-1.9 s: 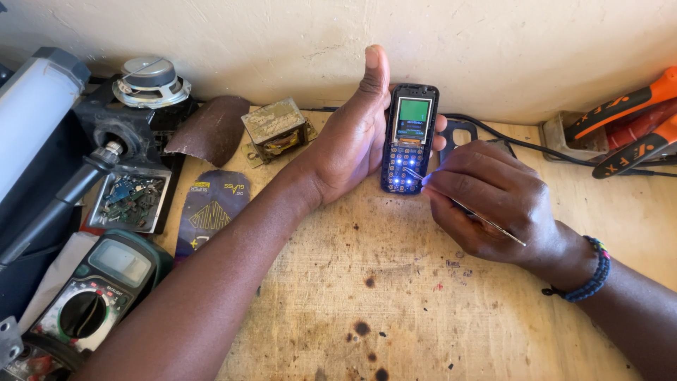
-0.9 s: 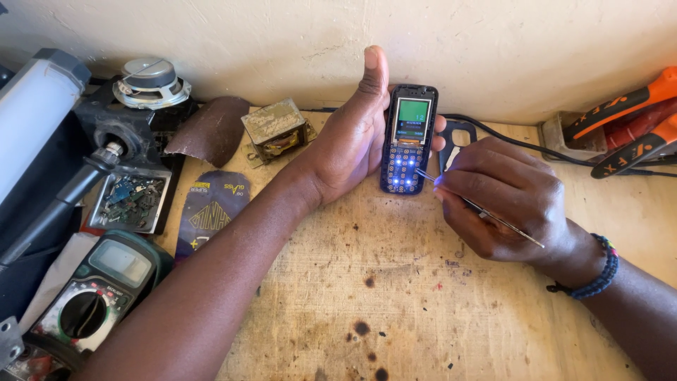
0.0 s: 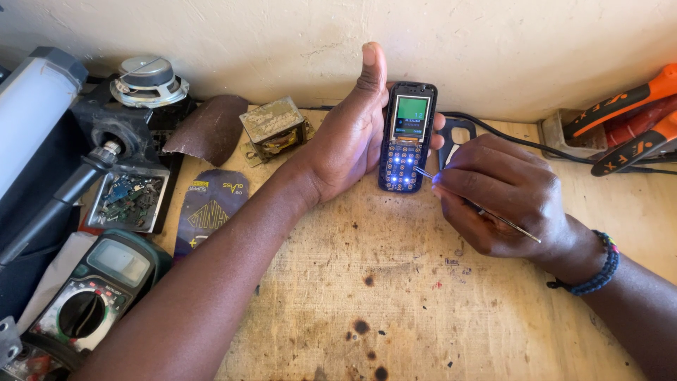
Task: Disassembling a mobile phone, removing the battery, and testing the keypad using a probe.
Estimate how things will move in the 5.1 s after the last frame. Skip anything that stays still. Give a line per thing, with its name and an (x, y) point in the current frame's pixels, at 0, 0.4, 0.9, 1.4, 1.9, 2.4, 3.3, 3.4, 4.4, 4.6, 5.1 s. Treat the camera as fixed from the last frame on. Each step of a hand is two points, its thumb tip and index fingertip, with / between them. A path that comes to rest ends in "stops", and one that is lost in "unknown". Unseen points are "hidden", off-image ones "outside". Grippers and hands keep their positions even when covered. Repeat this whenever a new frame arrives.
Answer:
thin metal tweezers: (477, 205) (477, 205) (478, 206) (477, 206) (478, 207) (465, 208) (449, 213) (449, 213) (468, 212) stops
right hand: (439, 182)/(443, 187) (439, 182)/(441, 187) (439, 184)/(444, 185) (440, 182)/(443, 187) (439, 181)/(441, 188) (425, 192)/(432, 189) (410, 197)/(418, 191) (411, 197)/(417, 191) (427, 195)/(433, 193) stops

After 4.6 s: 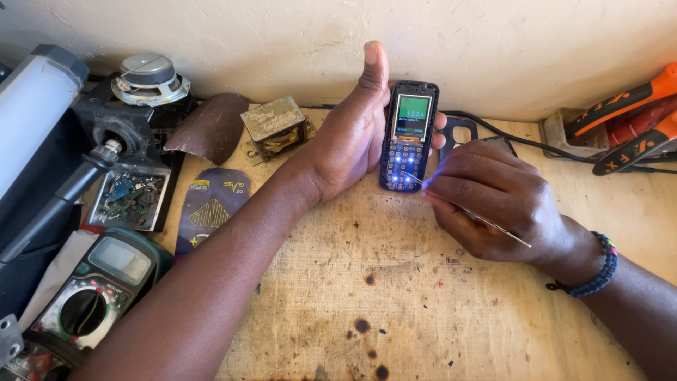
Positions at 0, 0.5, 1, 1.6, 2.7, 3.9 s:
thin metal tweezers: (468, 211) (464, 210) (463, 210) (480, 209) (476, 210) (451, 215)
left hand: (366, 49)/(443, 115) (367, 49)/(443, 117) (367, 49)/(442, 113) (366, 49)/(435, 103) (366, 50)/(435, 104) (366, 48)/(445, 121)
right hand: (425, 192)/(432, 190) (424, 193)/(431, 192) (424, 194)/(430, 191) (434, 191)/(441, 189) (434, 189)/(437, 192) (410, 207)/(417, 198)

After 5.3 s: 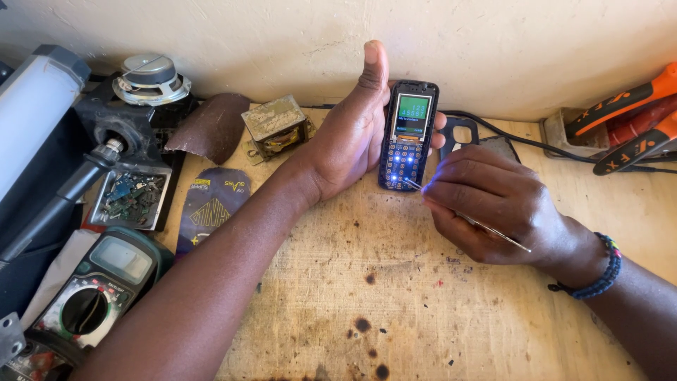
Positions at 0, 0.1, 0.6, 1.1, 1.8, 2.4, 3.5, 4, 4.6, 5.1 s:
thin metal tweezers: (468, 216) (466, 215) (463, 214) (464, 214) (475, 213) (475, 211) (477, 214) (467, 216) (450, 217) (450, 217)
left hand: (369, 49)/(443, 116) (368, 48)/(442, 116) (368, 49)/(443, 116) (368, 48)/(441, 112) (366, 47)/(435, 101) (366, 48)/(436, 102) (365, 47)/(435, 103) (367, 47)/(435, 105) (366, 48)/(440, 114) (366, 47)/(440, 112)
right hand: (426, 199)/(430, 197) (424, 199)/(429, 197) (422, 200)/(427, 196) (424, 200)/(425, 196) (431, 198)/(435, 194) (435, 196)/(436, 194) (435, 195)/(437, 193) (425, 205)/(428, 198) (410, 213)/(414, 199) (412, 213)/(414, 198)

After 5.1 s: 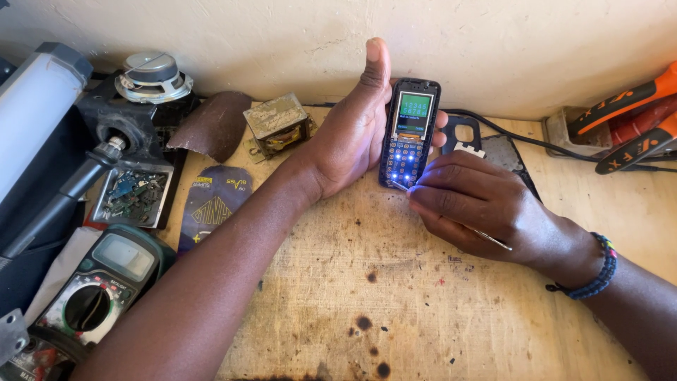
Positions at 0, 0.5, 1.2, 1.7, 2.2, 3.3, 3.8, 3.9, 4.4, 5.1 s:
thin metal tweezers: (452, 216) (463, 219) (454, 214) (451, 216) (451, 216) (493, 192) (476, 207) (469, 210) (467, 213) (465, 213)
right hand: (414, 211)/(416, 197) (422, 206)/(425, 199) (415, 205)/(418, 194) (412, 208)/(415, 196) (414, 210)/(415, 198) (442, 182)/(441, 172) (424, 204)/(428, 189) (419, 206)/(425, 192) stops

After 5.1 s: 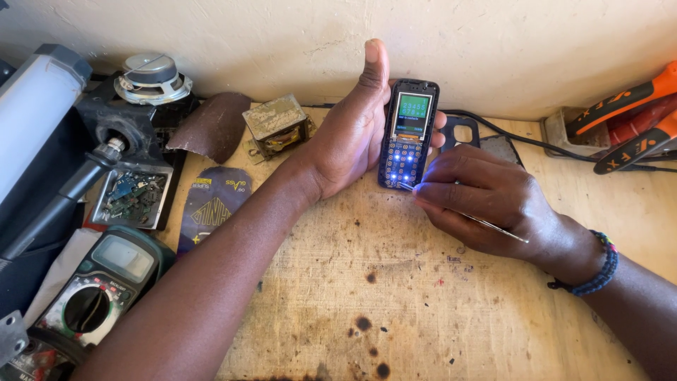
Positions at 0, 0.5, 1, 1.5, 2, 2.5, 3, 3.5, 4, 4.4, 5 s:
thin metal tweezers: (463, 213) (464, 212) (465, 213) (464, 213) (464, 213) (477, 212) (468, 213) (465, 213) (464, 213) (468, 214) (480, 212)

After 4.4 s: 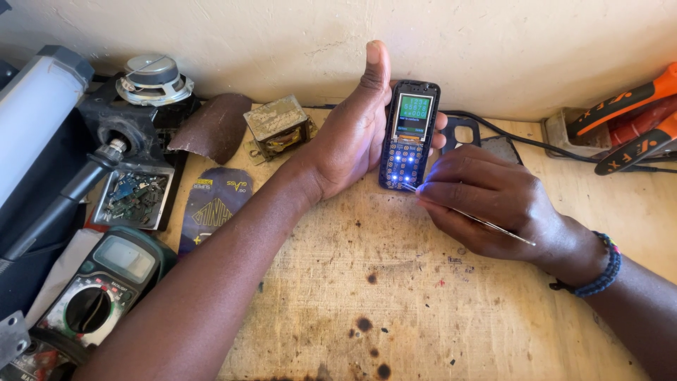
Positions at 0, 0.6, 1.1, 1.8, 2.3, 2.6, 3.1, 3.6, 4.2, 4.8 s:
thin metal tweezers: (469, 215) (481, 212) stops
right hand: (420, 204)/(424, 194) (429, 202)/(433, 195) (427, 202)/(432, 197) (427, 202)/(431, 195) (427, 203)/(431, 196) (428, 202)/(431, 195) (429, 201)/(431, 196) (431, 195)/(436, 188) stops

